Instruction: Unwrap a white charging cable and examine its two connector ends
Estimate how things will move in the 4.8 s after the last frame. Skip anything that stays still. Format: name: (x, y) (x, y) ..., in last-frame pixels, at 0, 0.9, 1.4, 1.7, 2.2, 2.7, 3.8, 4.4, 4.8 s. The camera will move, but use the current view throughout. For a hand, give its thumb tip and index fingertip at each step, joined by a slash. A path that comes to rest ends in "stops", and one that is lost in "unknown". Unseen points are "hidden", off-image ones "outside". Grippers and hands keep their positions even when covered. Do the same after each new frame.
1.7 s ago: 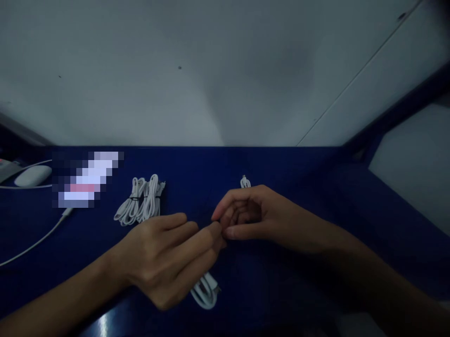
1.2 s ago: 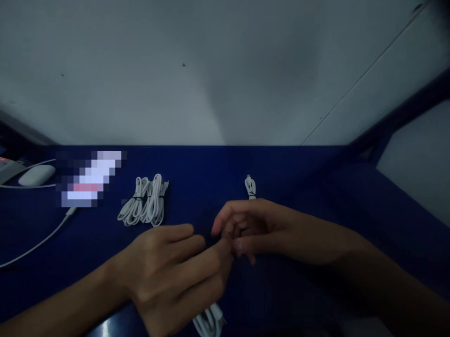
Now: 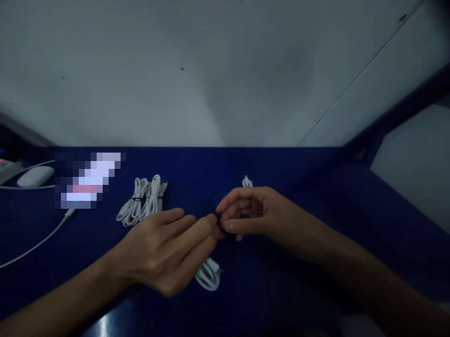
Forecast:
white USB charging cable: (208, 274) (213, 264) (205, 275) (205, 305) (217, 307) (208, 293) (207, 278) (210, 291) (207, 312)
black twist tie: (219, 221) (217, 219) (216, 218) (220, 231) hidden hidden hidden hidden hidden
left hand: (208, 236)/(213, 235) (210, 230)/(212, 232) (209, 237)/(213, 233) (214, 245)/(213, 255) (222, 268)/(226, 268) (213, 247)/(210, 250) (219, 233)/(215, 237) (219, 241)/(222, 246) (214, 252)/(219, 265)
right hand: (221, 229)/(217, 215) (212, 230)/(215, 224) (217, 227)/(219, 215) (222, 240)/(222, 230) (225, 258)/(224, 238) (223, 242)/(223, 223) (246, 185)/(251, 172) (227, 187)/(228, 177) (220, 188)/(199, 204)

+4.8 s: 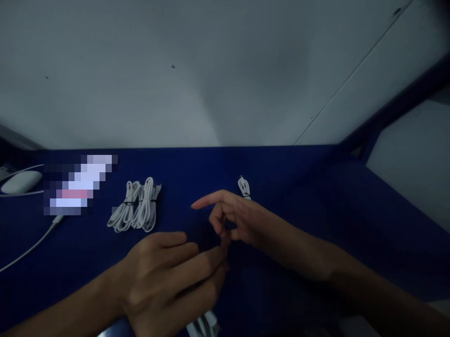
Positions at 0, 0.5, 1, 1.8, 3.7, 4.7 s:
white USB charging cable: (202, 325) (201, 323) (205, 328) (207, 267) hidden (210, 208)
left hand: (210, 259)/(215, 273) (212, 268)/(217, 272) (211, 277)/(211, 285) (207, 235)/(209, 239) unknown
right hand: (213, 194)/(193, 209) (207, 201)/(187, 220) (216, 190)/(188, 216) (235, 179)/(208, 201) (213, 233)/(206, 214) (212, 201)/(210, 195)

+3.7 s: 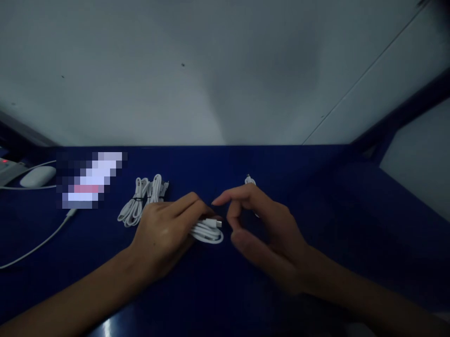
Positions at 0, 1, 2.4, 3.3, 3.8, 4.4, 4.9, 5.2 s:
white USB charging cable: hidden (218, 206) (221, 201) (216, 204) (217, 203) (218, 201) (217, 205) (219, 216)
right hand: (222, 230)/(215, 212) (220, 199)/(219, 192) (236, 178)/(226, 179) (229, 189)/(230, 185) (231, 188)/(230, 184) (227, 192)/(231, 191) (227, 194)/(227, 211) (224, 203)/(225, 223)

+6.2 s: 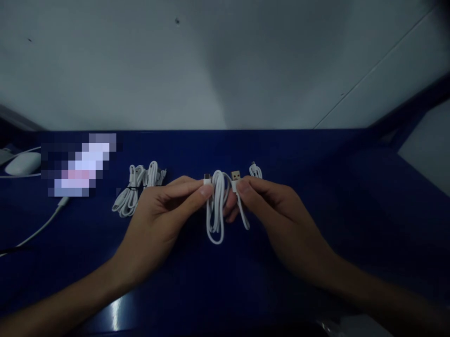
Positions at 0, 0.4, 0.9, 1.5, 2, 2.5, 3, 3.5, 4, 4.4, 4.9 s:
white USB charging cable: (219, 203) (223, 201) (231, 209) (229, 218) (230, 217) stops
left hand: (212, 187)/(226, 193) (213, 181)/(212, 185) (226, 196)/(222, 196) (220, 195)/(223, 225) (221, 197)/(224, 221) (221, 196)/(235, 200) (223, 195)/(237, 193) (223, 196)/(236, 193) stops
right hand: (234, 179)/(229, 215) (235, 181)/(236, 216) (228, 190)/(225, 220) (222, 198)/(220, 225) (223, 195)/(218, 222) (224, 195)/(223, 222) stops

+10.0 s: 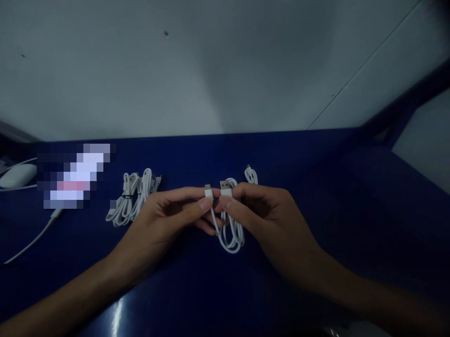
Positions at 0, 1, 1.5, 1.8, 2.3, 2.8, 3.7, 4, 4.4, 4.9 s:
white USB charging cable: (229, 220) (230, 218) (231, 219) (230, 219) (229, 219) (230, 220) (229, 218) (226, 216) (221, 216) (216, 215)
left hand: (214, 202)/(226, 193) (215, 199)/(225, 194) (216, 200)/(226, 195) (216, 200)/(226, 194) (215, 202)/(225, 194) (215, 202)/(225, 194) (215, 198)/(225, 192) (211, 196)/(221, 188) (210, 192)/(222, 189) (201, 188)/(213, 192)
right hand: (219, 197)/(224, 226) (217, 194)/(222, 224) (219, 195)/(225, 225) (218, 196)/(223, 225) (218, 198)/(219, 222) (218, 199)/(223, 225) (218, 195)/(222, 223) (215, 197)/(217, 216) (221, 189)/(217, 217) (218, 187)/(198, 204)

